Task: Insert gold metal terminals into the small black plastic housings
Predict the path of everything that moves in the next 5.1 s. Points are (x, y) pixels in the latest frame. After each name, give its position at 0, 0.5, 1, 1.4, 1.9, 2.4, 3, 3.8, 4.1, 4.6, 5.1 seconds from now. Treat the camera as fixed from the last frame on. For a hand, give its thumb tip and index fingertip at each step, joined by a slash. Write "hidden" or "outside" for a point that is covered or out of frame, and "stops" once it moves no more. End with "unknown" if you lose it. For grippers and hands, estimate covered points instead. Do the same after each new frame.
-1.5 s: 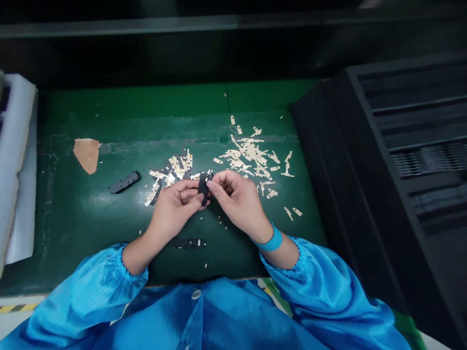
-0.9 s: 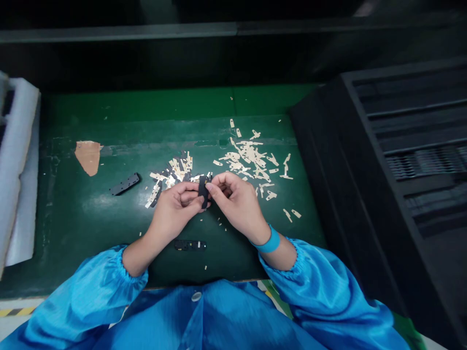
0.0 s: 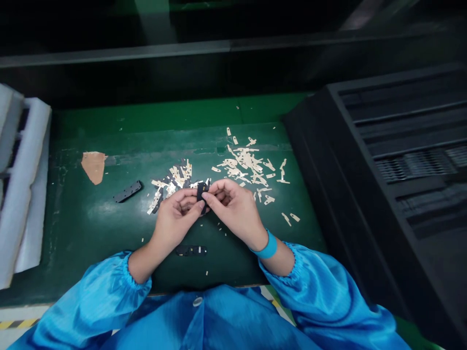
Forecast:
small black plastic housing: (202, 195) (199, 196) (199, 196) (198, 199) (198, 200) (197, 203) (195, 202) (198, 201) (201, 203) (204, 198) (200, 197)
black and gold terminal strip: (207, 185) (206, 186) (205, 186) (200, 196) (199, 199) (197, 201) (195, 204) (200, 202) hidden hidden hidden
left hand: (207, 202)/(203, 195) (206, 200)/(200, 197) (207, 201)/(202, 195) (197, 199)/(196, 185) (198, 202)/(200, 189) (197, 206)/(200, 196) (198, 202)/(199, 195) (194, 205)/(200, 195) (195, 204)/(203, 196) (200, 197)/(194, 187) (187, 186)/(191, 181)
right hand: (203, 195)/(208, 195) (212, 188)/(212, 191) (207, 189)/(205, 197) (203, 198)/(202, 202) (205, 201)/(200, 201) (204, 201)/(199, 203) (207, 207)/(198, 204) (205, 201)/(202, 206) (207, 201)/(202, 206) (204, 199)/(202, 197) (202, 198)/(206, 196)

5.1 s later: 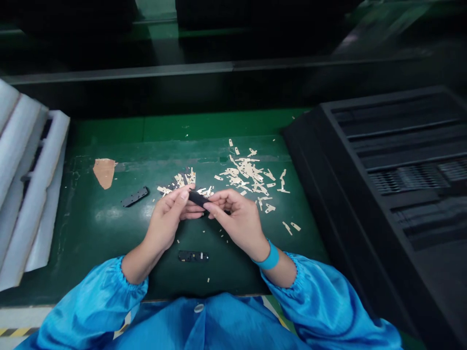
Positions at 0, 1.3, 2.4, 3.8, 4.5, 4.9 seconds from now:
left hand: (193, 192)/(196, 188) (201, 203)/(195, 204) (194, 197)/(195, 188) (204, 212)/(201, 224) (206, 211)/(206, 218) (204, 216)/(204, 222)
right hand: (206, 205)/(209, 202) (208, 202)/(201, 197) (202, 211)/(196, 198) (204, 205)/(194, 198) (205, 205)/(199, 198) (202, 209)/(200, 204)

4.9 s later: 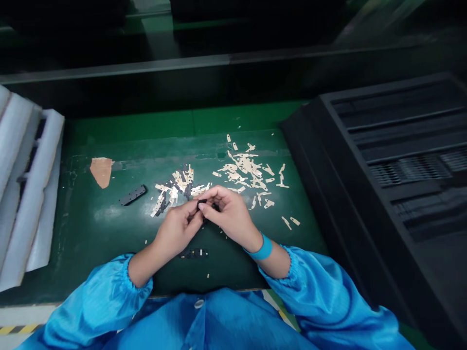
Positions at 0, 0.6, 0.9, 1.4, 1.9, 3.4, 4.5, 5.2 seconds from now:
small black plastic housing: (206, 204) (187, 241) (192, 253) stops
black and gold terminal strip: hidden hidden hidden (187, 192) (189, 188) (192, 187) (195, 196) (200, 199)
left hand: (202, 213)/(203, 219) (189, 239)/(187, 233) (174, 218)/(175, 209) (181, 191)/(184, 189) (184, 190)/(184, 192) (196, 195)/(187, 191) (193, 201)/(194, 198) (196, 203)/(200, 203)
right hand: (200, 206)/(199, 201) (200, 251)/(200, 253) (202, 262)/(204, 265) (199, 191)/(204, 199) (195, 189)/(191, 185) (204, 192)/(194, 190) (202, 200)/(197, 198) (209, 198)/(202, 204)

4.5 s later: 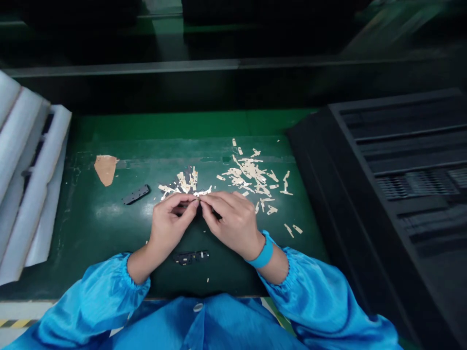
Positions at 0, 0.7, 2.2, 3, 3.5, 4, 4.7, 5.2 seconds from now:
small black plastic housing: (136, 194) (136, 194) (133, 196) (127, 182) (201, 195) stops
black and gold terminal strip: (198, 198) (203, 202) (208, 195) (208, 192) stops
left hand: (196, 203)/(197, 200) (200, 206)/(204, 205) (139, 195)/(130, 185) (137, 187)/(128, 174) (202, 203)/(201, 192) (203, 206)/(204, 193) stops
right hand: (206, 202)/(200, 201) (213, 201)/(205, 207) (210, 198)/(216, 209) (212, 198)/(215, 205) stops

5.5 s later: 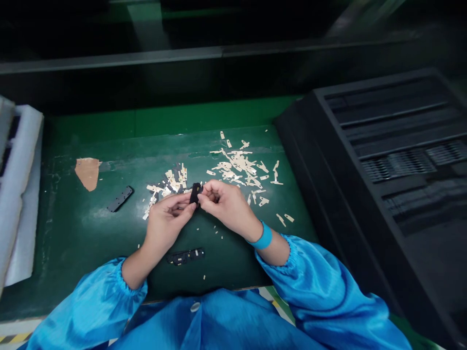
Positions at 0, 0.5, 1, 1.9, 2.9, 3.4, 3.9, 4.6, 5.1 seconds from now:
small black plastic housing: (195, 194) (196, 194) (190, 201) (187, 204) (188, 205) (187, 204) (190, 204) (192, 207) (198, 202)
black and gold terminal strip: (201, 189) (201, 187) (193, 196) (190, 204) (189, 207) (188, 206) hidden hidden hidden
right hand: (201, 197)/(205, 201) (196, 197)/(206, 200) (196, 205)/(198, 208) (197, 209)/(191, 207) (197, 209)/(191, 210) (199, 208)/(191, 209) (196, 205)/(196, 210) (198, 203)/(197, 212) (194, 203)/(195, 191)

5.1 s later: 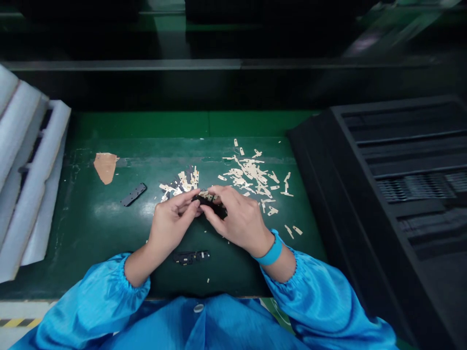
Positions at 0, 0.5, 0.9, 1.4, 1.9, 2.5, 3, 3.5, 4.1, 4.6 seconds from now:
left hand: (200, 202)/(201, 190) (194, 193)/(194, 196) (200, 198)/(193, 198) (196, 197)/(193, 196) (201, 202)/(201, 197) (200, 201)/(198, 181) (204, 201)/(203, 195) (205, 211)/(210, 206) (202, 209)/(207, 208) (201, 208)/(204, 214)
right hand: (206, 205)/(208, 193) (202, 205)/(212, 205) (210, 201)/(203, 197) (208, 198)/(203, 189) (209, 199)/(200, 194) (202, 209)/(191, 194) (203, 208)/(204, 216) (202, 202)/(195, 195) stops

